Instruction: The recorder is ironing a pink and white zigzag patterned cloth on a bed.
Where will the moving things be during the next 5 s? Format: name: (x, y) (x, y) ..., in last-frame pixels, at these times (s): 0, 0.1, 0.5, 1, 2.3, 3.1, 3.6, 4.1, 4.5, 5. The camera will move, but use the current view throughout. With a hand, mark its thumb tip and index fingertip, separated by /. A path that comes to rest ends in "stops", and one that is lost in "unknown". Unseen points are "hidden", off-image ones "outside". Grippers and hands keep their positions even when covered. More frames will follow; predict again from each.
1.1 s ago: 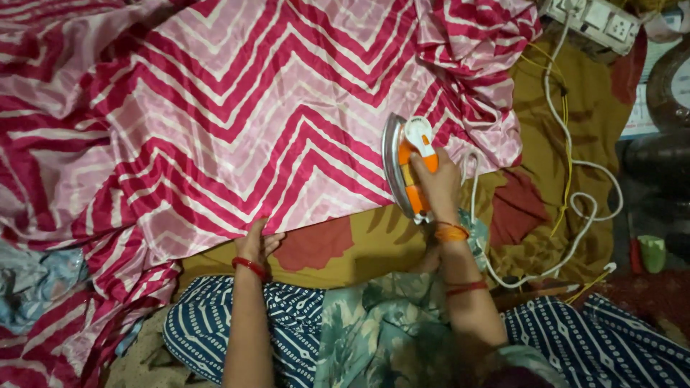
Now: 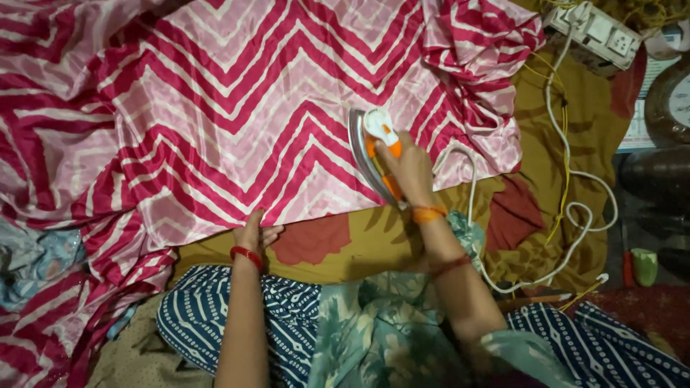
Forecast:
orange and white electric iron: (378, 156) (375, 146) (368, 167) (348, 154) (312, 183) (290, 172) (298, 224) (274, 193) (274, 228) (252, 198)
left hand: (262, 210)/(262, 215) (262, 209)/(263, 214) (262, 210)/(263, 216) (261, 211)/(262, 218) (259, 208)/(264, 218) (259, 208)/(259, 211) (210, 232)/(212, 229) (191, 230)/(190, 225) (188, 231)/(173, 224) (176, 234)/(130, 246)
right hand: (377, 145)/(396, 141) (375, 130)/(393, 129) (366, 156)/(384, 152) (345, 143)/(365, 136) (301, 174)/(320, 155) (277, 167)/(293, 148) (290, 235)/(299, 212) (264, 196)/(272, 175) (264, 240)/(275, 218) (238, 202)/(253, 180)

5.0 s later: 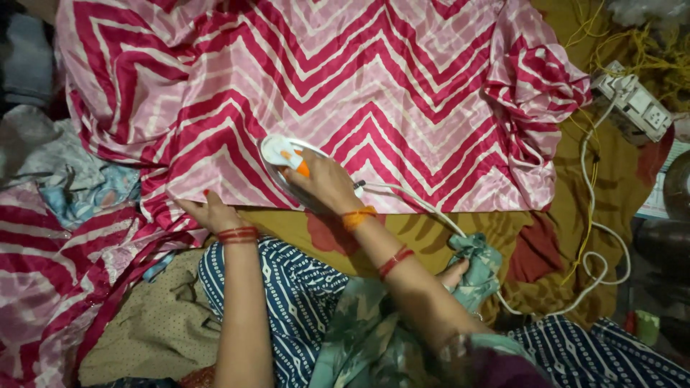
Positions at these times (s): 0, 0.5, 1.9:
orange and white electric iron: (299, 172) (284, 196) (307, 190)
right hand: (286, 172)/(303, 156) (269, 207)/(281, 186) (293, 184)/(312, 175)

